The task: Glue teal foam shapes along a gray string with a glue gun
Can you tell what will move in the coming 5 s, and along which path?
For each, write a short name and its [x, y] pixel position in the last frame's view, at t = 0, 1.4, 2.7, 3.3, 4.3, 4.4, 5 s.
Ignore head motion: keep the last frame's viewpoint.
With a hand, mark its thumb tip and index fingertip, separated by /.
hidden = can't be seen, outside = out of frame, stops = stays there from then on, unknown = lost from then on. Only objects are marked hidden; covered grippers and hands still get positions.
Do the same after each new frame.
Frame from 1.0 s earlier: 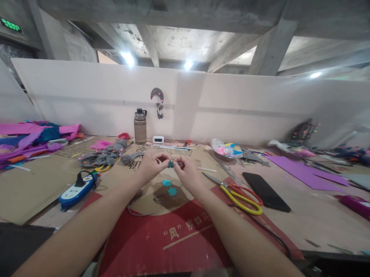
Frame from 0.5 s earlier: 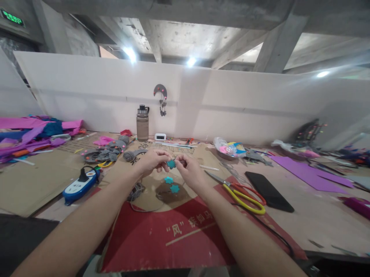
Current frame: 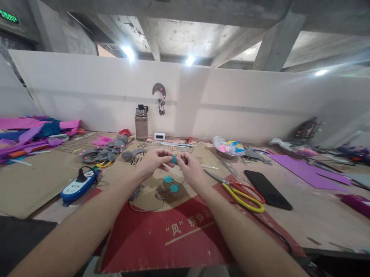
teal foam star: [174, 160] [167, 152] [161, 150] stops
gray string: [155, 209] [161, 199] stops
blue glue gun: hidden [186, 165] [186, 145] stops
left hand: [175, 158]/[173, 156] [168, 149]/[166, 149] [163, 146]/[162, 147] stops
right hand: [177, 157]/[177, 160] [188, 162]/[193, 169] [188, 158]/[186, 146] [187, 157]/[187, 144] stops

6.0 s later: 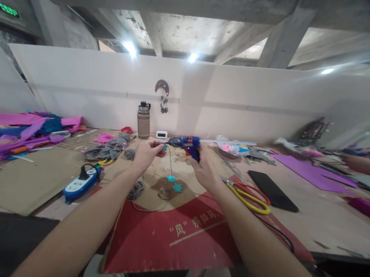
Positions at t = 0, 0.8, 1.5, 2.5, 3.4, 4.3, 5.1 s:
teal foam star: [164, 148] [165, 147] [165, 147] [168, 150] [175, 156] [177, 158] [175, 165]
blue glue gun: [190, 144] [190, 144] hidden [191, 162] hidden hidden [198, 160]
left hand: [167, 144]/[165, 145] [167, 144]/[165, 144] [167, 144]/[165, 145] [170, 146]/[169, 148] [178, 152]/[177, 154] [178, 156]/[177, 157] [174, 161]/[175, 163]

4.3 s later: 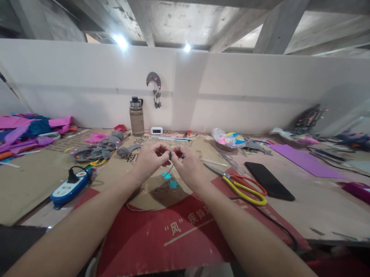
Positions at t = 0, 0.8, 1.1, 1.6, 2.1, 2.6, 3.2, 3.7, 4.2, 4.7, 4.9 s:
teal foam star: [170, 155] [169, 162] [168, 163] [167, 163] [166, 163] [167, 165] [168, 164] [166, 162] [169, 160] [169, 154] [170, 155]
left hand: [171, 153]/[170, 154] [167, 158]/[169, 160] [166, 159]/[168, 161] [166, 159]/[168, 161] [166, 159]/[167, 161] [166, 161]/[167, 163] [170, 159]/[171, 161] [167, 156]/[167, 159] [171, 154]/[171, 158] [169, 152]/[167, 152] [171, 154]/[169, 153]
right hand: [173, 153]/[171, 154] [173, 159]/[172, 161] [172, 159]/[171, 162] [172, 159]/[172, 162] [172, 160]/[170, 163] [172, 162]/[171, 164] [174, 160]/[172, 162] [173, 155]/[169, 159] [173, 156]/[171, 160] stops

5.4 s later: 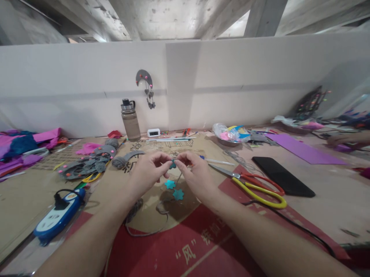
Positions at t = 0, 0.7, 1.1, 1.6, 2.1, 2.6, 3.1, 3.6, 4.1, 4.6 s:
teal foam star: [173, 165] [175, 167] [166, 156] [154, 147] stops
gray string: [165, 214] [165, 214] [162, 216] [160, 208] [160, 210] stops
blue glue gun: [201, 158] [201, 158] [201, 158] [191, 159] [193, 150] [181, 144] [178, 148] stops
left hand: [173, 162]/[174, 163] [176, 166]/[178, 169] [165, 154]/[165, 155] [153, 146]/[152, 145] [154, 147]/[153, 145] stops
right hand: [177, 161]/[176, 162] [176, 162]/[176, 164] [169, 173]/[165, 170] [191, 162]/[196, 163] [193, 158]/[193, 158] [180, 159]/[177, 153] [178, 162]/[175, 157] [178, 162]/[175, 156] stops

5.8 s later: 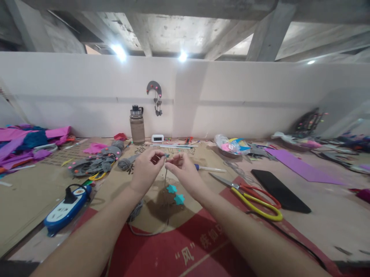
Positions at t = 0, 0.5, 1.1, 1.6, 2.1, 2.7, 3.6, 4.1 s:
teal foam star: [167, 156] [168, 157] [170, 160] [170, 161] [170, 163] stops
left hand: [164, 158]/[165, 156] [168, 158]/[167, 155] [170, 158]/[169, 159] [169, 158]/[168, 160] [170, 159]/[169, 161] stops
right hand: [168, 163]/[175, 159] [173, 158]/[172, 160] [174, 159]/[173, 164] stops

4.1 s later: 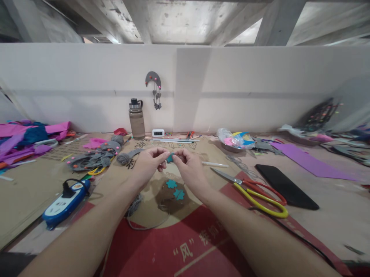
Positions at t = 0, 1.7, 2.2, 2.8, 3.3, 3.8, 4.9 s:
teal foam star: [170, 158] [179, 152] [184, 149] [184, 149] [188, 147] [192, 144] hidden
gray string: [165, 209] [166, 206] [167, 208] [167, 210] [168, 207] [170, 210] [171, 201]
left hand: [170, 152]/[170, 156] [151, 154]/[150, 154] [168, 158]/[160, 167] [133, 134]/[131, 135] [179, 168]/[184, 170] [136, 131]/[145, 144] [158, 151]/[156, 155]
right hand: [174, 155]/[173, 158] [184, 150]/[184, 153] [188, 148]/[188, 151] [189, 148]/[188, 152] unknown

